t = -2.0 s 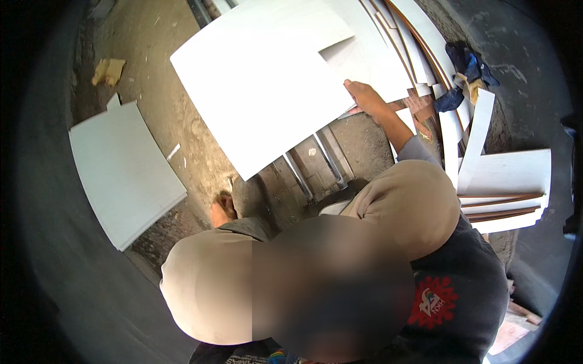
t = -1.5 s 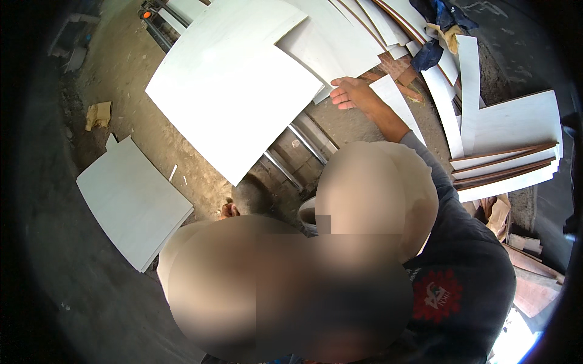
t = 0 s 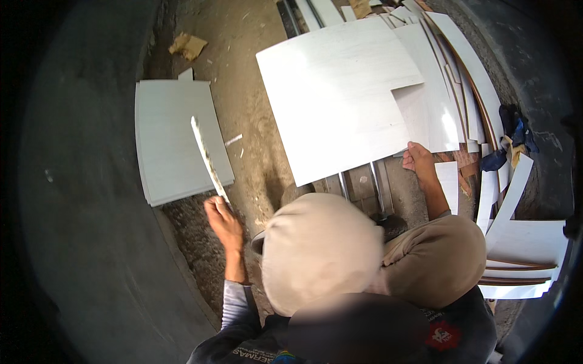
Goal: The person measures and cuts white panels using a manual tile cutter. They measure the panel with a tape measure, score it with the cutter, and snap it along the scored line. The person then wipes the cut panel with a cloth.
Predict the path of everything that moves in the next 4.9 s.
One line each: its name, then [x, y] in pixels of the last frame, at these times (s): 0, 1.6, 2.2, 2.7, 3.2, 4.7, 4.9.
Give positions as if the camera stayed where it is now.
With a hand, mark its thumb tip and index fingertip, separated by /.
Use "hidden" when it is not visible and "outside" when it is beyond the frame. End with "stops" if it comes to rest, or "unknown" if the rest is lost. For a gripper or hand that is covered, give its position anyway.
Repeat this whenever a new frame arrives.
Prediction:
white measuring tape strip: [213, 173] [313, 104] [287, 63] [280, 51] [285, 46] [279, 50] [279, 50]
left hand: [218, 197]/[222, 202] [275, 111]/[276, 117] [259, 72]/[256, 79] [255, 62]/[257, 66] [253, 62]/[254, 67] [256, 62]/[259, 65] [256, 62]/[260, 64]
right hand: [410, 142]/[404, 147] [417, 105]/[416, 107] [375, 46]/[377, 49] [354, 26]/[361, 29] [346, 28]/[354, 33] [353, 23]/[361, 27] [354, 24]/[361, 27]

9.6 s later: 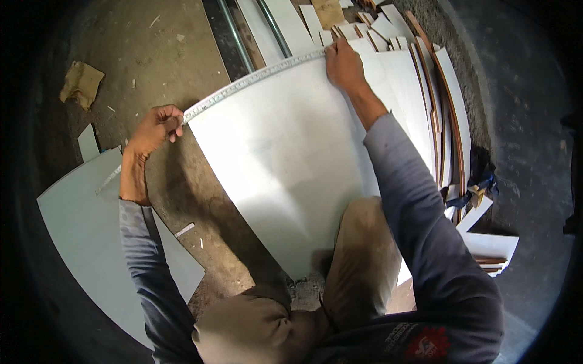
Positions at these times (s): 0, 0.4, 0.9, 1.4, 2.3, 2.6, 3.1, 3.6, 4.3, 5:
white measuring tape strip: [224, 93] [224, 91] [225, 94] [204, 69] [256, 165] [280, 179] [297, 209] [307, 254] [308, 253] [315, 256]
left hand: [180, 119]/[183, 121] [180, 119]/[183, 122] [181, 120]/[183, 123] [157, 115]/[161, 122] [213, 223]/[219, 225] [240, 235]/[244, 238] [265, 248]/[267, 250] [270, 273]/[273, 275] [279, 269]/[280, 272] [281, 270]/[281, 274]
right hand: [328, 48]/[333, 50] [328, 47]/[333, 50] [327, 48]/[333, 52] [259, 105]/[270, 66] [333, 241]/[319, 217] [377, 217]/[384, 198] [391, 200]/[382, 198] [386, 192]/[382, 185] [393, 202]/[394, 196] [400, 207]/[394, 202]

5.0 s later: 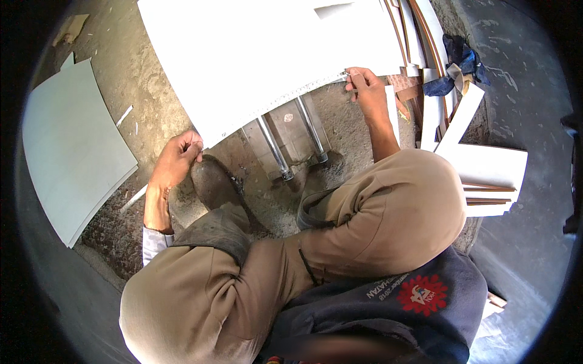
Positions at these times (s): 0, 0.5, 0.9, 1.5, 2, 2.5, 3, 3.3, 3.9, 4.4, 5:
notched white tile: [248, 45] [248, 45] [248, 45] [248, 45] [248, 45] [248, 45] [248, 45] [248, 45] [248, 45] [239, 23] [240, 28]
white measuring tape strip: [241, 123] [231, 125] [229, 127] [229, 127] [237, 120] [241, 114] [242, 113] [244, 113] [252, 125] [119, 138] [123, 146]
left hand: [202, 144]/[203, 150] [204, 142]/[205, 150] [205, 141]/[206, 149] [205, 141]/[206, 149] [202, 144]/[203, 152] [201, 145]/[203, 152] [200, 145]/[202, 152] [199, 145]/[201, 153] [199, 155]/[202, 160] [141, 190]/[143, 188] [168, 97]/[185, 93]
right hand: [354, 71]/[349, 72] [349, 70]/[348, 70] [350, 69]/[350, 70] [350, 67]/[353, 68] [348, 69]/[350, 70] [348, 70]/[352, 73] [347, 71]/[350, 74] [346, 68]/[350, 71] [359, 94]/[357, 96] [333, 57]/[338, 53] [330, 55]/[333, 61]

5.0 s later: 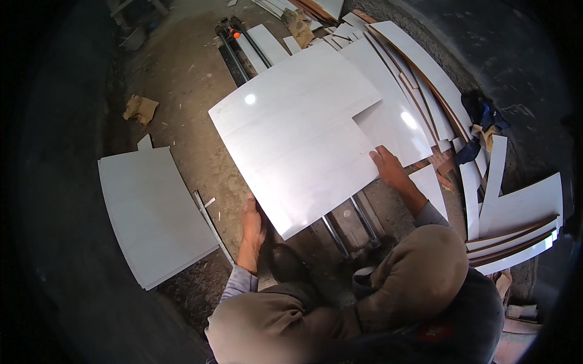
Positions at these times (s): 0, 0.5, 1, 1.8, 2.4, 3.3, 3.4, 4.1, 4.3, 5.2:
notched white tile: [298, 135] [311, 168] [305, 170] [306, 168] [306, 170] [310, 164] [310, 165] [307, 160] [307, 159] [305, 167]
long white tile offcut: [264, 47] [264, 47] [269, 59] [278, 50] [276, 25] [414, 46] [415, 47] [415, 58] [415, 62] [420, 59]
left hand: [248, 197]/[261, 193] [267, 233]/[270, 240] [271, 235]/[272, 245] [272, 235]/[273, 243] [268, 236]/[271, 243] [265, 229]/[265, 241] [265, 229]/[265, 241] [261, 228]/[263, 240] [259, 228]/[262, 239] [250, 210]/[261, 206]
right hand: [373, 153]/[377, 156] [374, 157]/[383, 156] [285, 82]/[306, 70] [297, 67]/[314, 56] [300, 43]/[313, 37] [448, 65]/[448, 77] [450, 68]/[450, 80] [443, 78]/[445, 86] [452, 78]/[453, 82] [377, 183]/[377, 193]

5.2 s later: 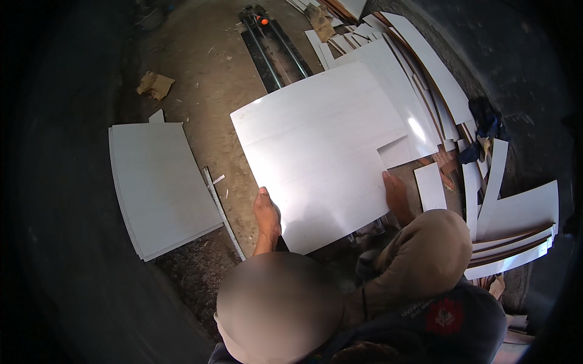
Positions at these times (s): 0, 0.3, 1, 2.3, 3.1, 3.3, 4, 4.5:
notched white tile: [317, 153] [269, 144] [201, 149] [244, 130] [264, 106] [265, 104] [266, 94] [259, 78]
left hand: [259, 189]/[269, 187] [223, 199]/[234, 197] [156, 195]/[166, 195] [187, 164]/[197, 164] [214, 140]/[219, 144] [220, 156]/[222, 161] [225, 144]/[227, 143] [223, 119]/[223, 117]
right hand: [384, 173]/[383, 184] [352, 151]/[349, 156] [266, 138]/[271, 154] [297, 164]/[296, 143] [302, 93]/[322, 85] [307, 91]/[320, 87] [323, 77]/[317, 63] [313, 56]/[308, 45]

